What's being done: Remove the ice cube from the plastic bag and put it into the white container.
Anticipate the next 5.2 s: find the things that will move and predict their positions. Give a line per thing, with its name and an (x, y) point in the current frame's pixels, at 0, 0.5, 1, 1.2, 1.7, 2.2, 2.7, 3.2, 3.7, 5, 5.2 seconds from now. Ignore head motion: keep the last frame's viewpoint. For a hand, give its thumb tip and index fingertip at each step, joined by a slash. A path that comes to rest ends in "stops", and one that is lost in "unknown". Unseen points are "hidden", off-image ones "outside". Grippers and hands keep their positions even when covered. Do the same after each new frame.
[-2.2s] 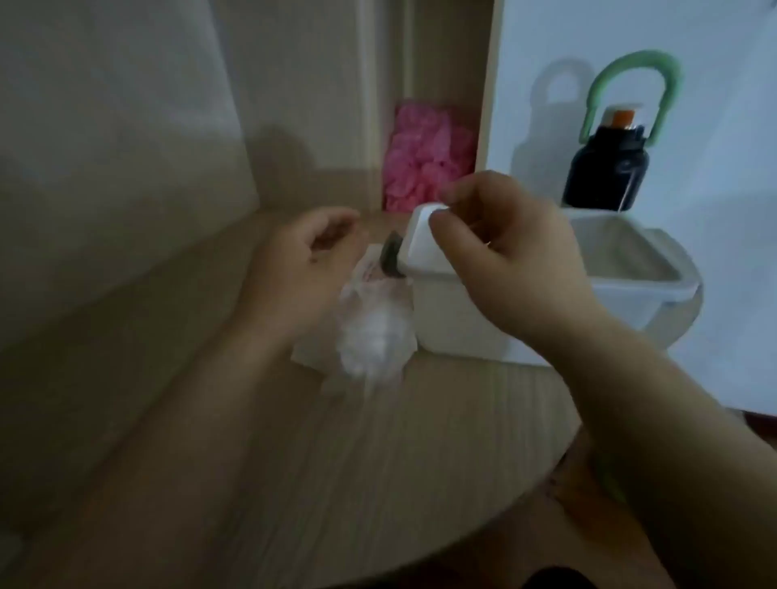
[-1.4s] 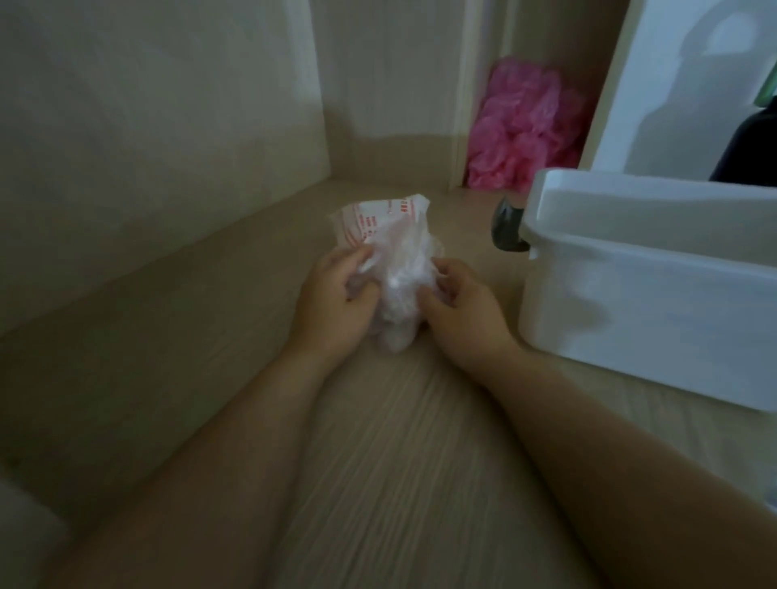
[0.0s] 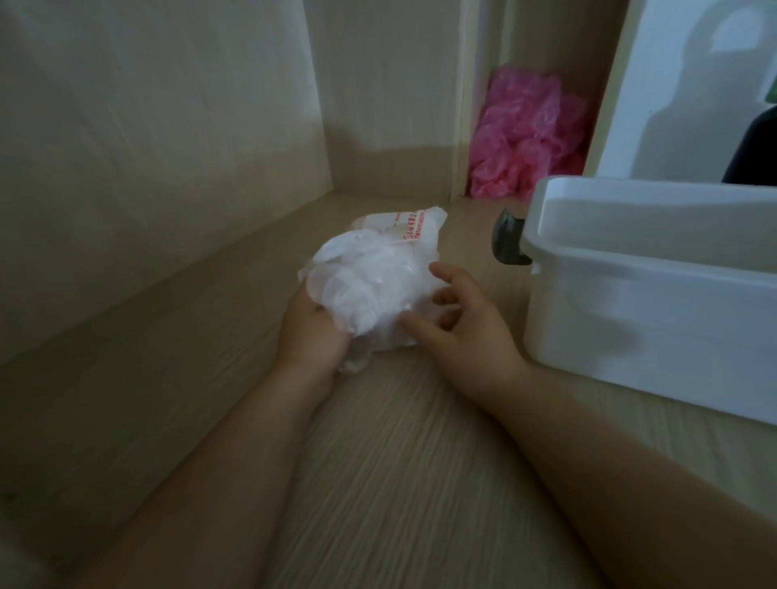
white plastic bag with red print: (382, 267) (390, 267) (382, 266) (382, 266) (382, 263) (382, 257) (368, 255) (379, 250) (382, 253) (384, 241) (384, 241)
clear plastic glove: hidden hidden hidden hidden hidden hidden hidden hidden hidden (451, 151) (544, 143)
left hand: (356, 278)/(363, 285) (370, 278)/(337, 223) (394, 306)/(374, 295) (381, 313)/(375, 293) (397, 312)/(406, 287) (332, 299)/(353, 247) (348, 300)/(355, 278) (387, 318)/(396, 281) (380, 324)/(380, 322) (373, 140)/(427, 120) outside/(568, 108)
right hand: (403, 306)/(425, 253) (412, 294)/(390, 300) (436, 263)/(419, 277) (436, 249)/(426, 255) (417, 234)/(385, 257) (410, 292)/(395, 287) (388, 317)/(396, 243) (407, 339)/(414, 263) (418, 325)/(420, 264) (513, 183)/(512, 168) (583, 180)/(581, 104)

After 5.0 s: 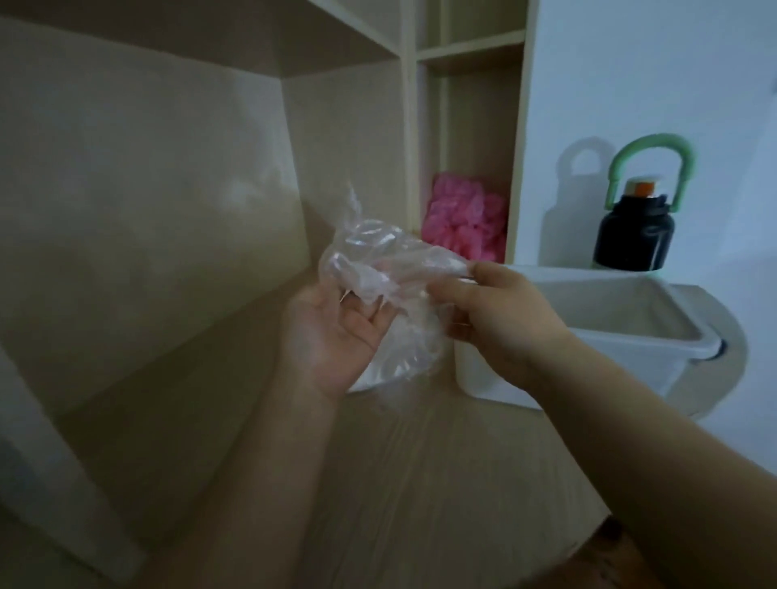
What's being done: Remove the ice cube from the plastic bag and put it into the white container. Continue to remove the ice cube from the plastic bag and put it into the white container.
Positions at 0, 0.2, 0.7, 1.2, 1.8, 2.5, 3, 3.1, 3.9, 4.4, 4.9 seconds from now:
clear plastic glove: (388, 270) (434, 267) (509, 251) (533, 230) (540, 309) hidden hidden hidden hidden hidden hidden
left hand: (345, 269)/(375, 251) (401, 211)/(448, 246) (508, 229)/(505, 229) (507, 229)/(509, 227) (538, 237)/(556, 229) (525, 310)/(534, 302) (348, 309)/(357, 300) (366, 361)/(356, 335) (340, 348)/(340, 344) (363, 385)/(357, 352) (343, 355)/(347, 353)
right hand: (422, 286)/(424, 275) (456, 285)/(451, 248) (539, 218)/(539, 215) (573, 209)/(572, 211) (583, 267)/(592, 276) (577, 312)/(557, 315) (386, 280)/(374, 268) (378, 333)/(368, 308) (367, 367)/(366, 326) (395, 349)/(385, 341) (384, 333)/(369, 343)

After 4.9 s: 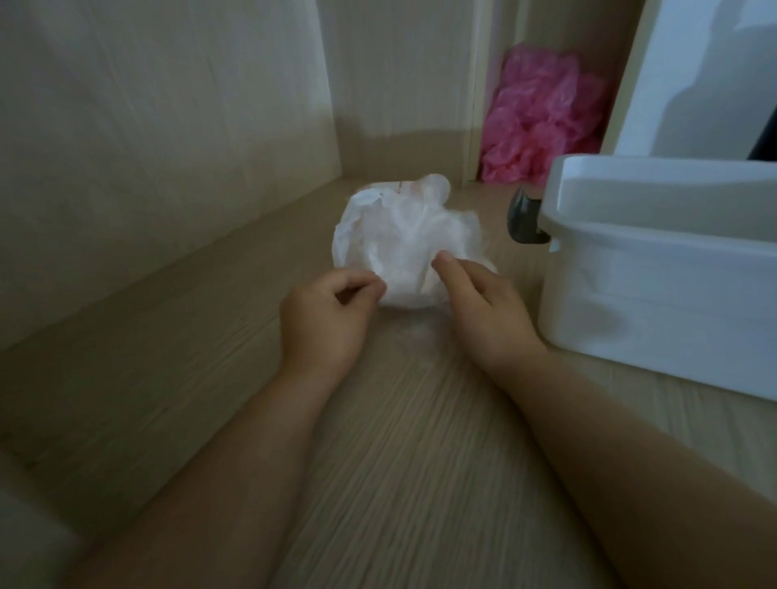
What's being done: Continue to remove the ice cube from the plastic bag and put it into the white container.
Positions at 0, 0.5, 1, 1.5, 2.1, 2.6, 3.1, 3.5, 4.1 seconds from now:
clear plastic glove: hidden (354, 227) (357, 147) (510, 83) (639, 77) (736, 203) hidden hidden hidden
left hand: (378, 278)/(383, 274) (326, 249)/(328, 249) (334, 134)/(369, 112) outside/(544, 97) (528, 105)/(554, 81) outside (680, 158)/(703, 156) (395, 214)/(406, 204) (397, 290)/(397, 294)
right hand: (438, 249)/(415, 263) (406, 309)/(395, 287) (365, 179)/(411, 179) (581, 71)/(584, 53) (752, 40)/(766, 9) outside (770, 152)/(764, 152) (453, 147)/(441, 141) (443, 297)/(447, 250)

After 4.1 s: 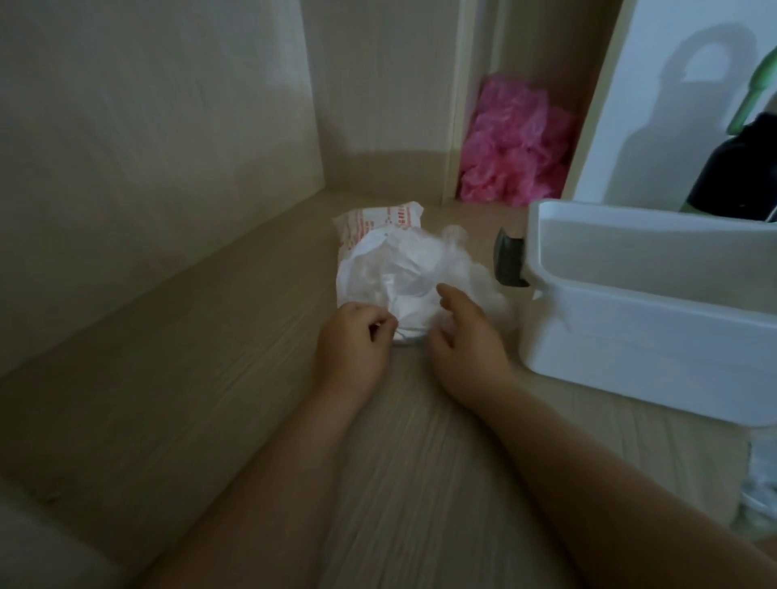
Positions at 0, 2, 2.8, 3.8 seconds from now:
clear plastic glove: hidden (474, 231) (630, 163) (667, 178)
left hand: (390, 316)/(390, 319) (446, 175)/(465, 168) (705, 59)/(639, 115) (487, 57)/(463, 50)
right hand: (433, 324)/(435, 280) (517, 178)/(520, 146) (656, 144)/(662, 117) (773, 152)/outside

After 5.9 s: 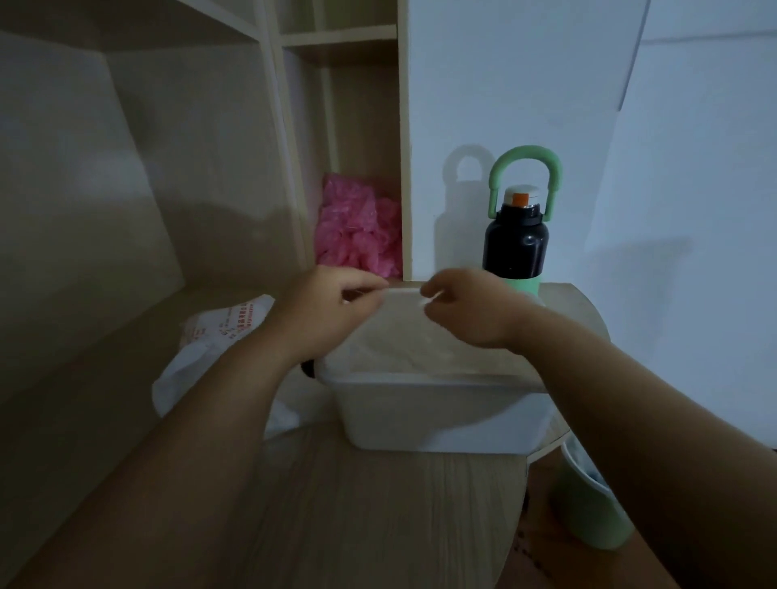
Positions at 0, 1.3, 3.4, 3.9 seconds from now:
clear plastic glove: hidden hidden (278, 304) (385, 279)
left hand: (379, 291)/(388, 278) (225, 414)/(231, 419) (249, 312)/(263, 301) (365, 270)/(356, 263)
right hand: (420, 301)/(414, 283) (274, 425)/(274, 374) (307, 282)/(334, 240) (425, 235)/(406, 218)

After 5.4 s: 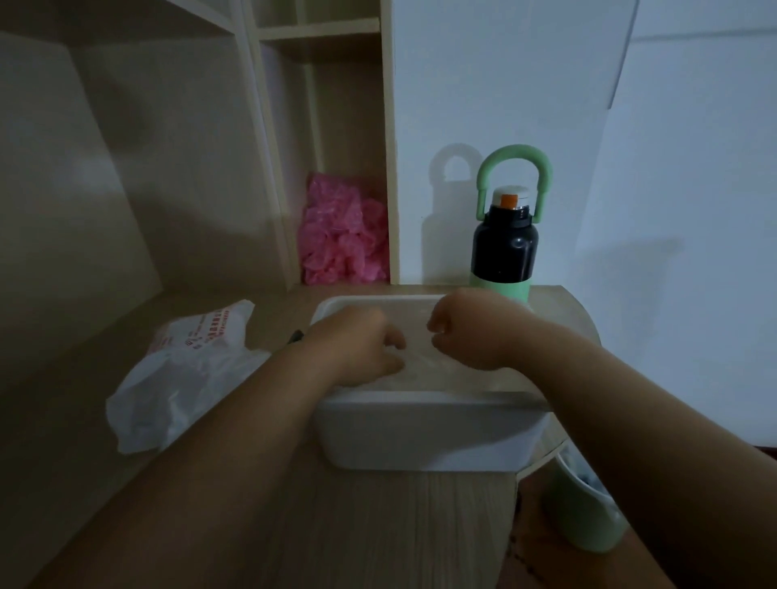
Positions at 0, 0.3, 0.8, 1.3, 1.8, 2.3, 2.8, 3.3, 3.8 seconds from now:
clear plastic glove: hidden hidden hidden hidden (196, 394) (200, 402) (100, 393) (177, 342) (325, 268)
left hand: (404, 355)/(408, 336) (276, 288)/(288, 262) (210, 452)/(205, 418) (186, 430)/(191, 427) (164, 421)/(168, 424) (163, 420)/(162, 422) (43, 396)/(57, 384) (134, 361)/(148, 343) (326, 295)/(330, 286)
right hand: (433, 329)/(425, 322) (344, 302)/(338, 302) (213, 437)/(207, 396) (239, 444)/(245, 385) (223, 455)/(235, 393) (175, 486)/(192, 428) (182, 492)/(200, 424) (179, 343)/(290, 296) (362, 232)/(372, 257)

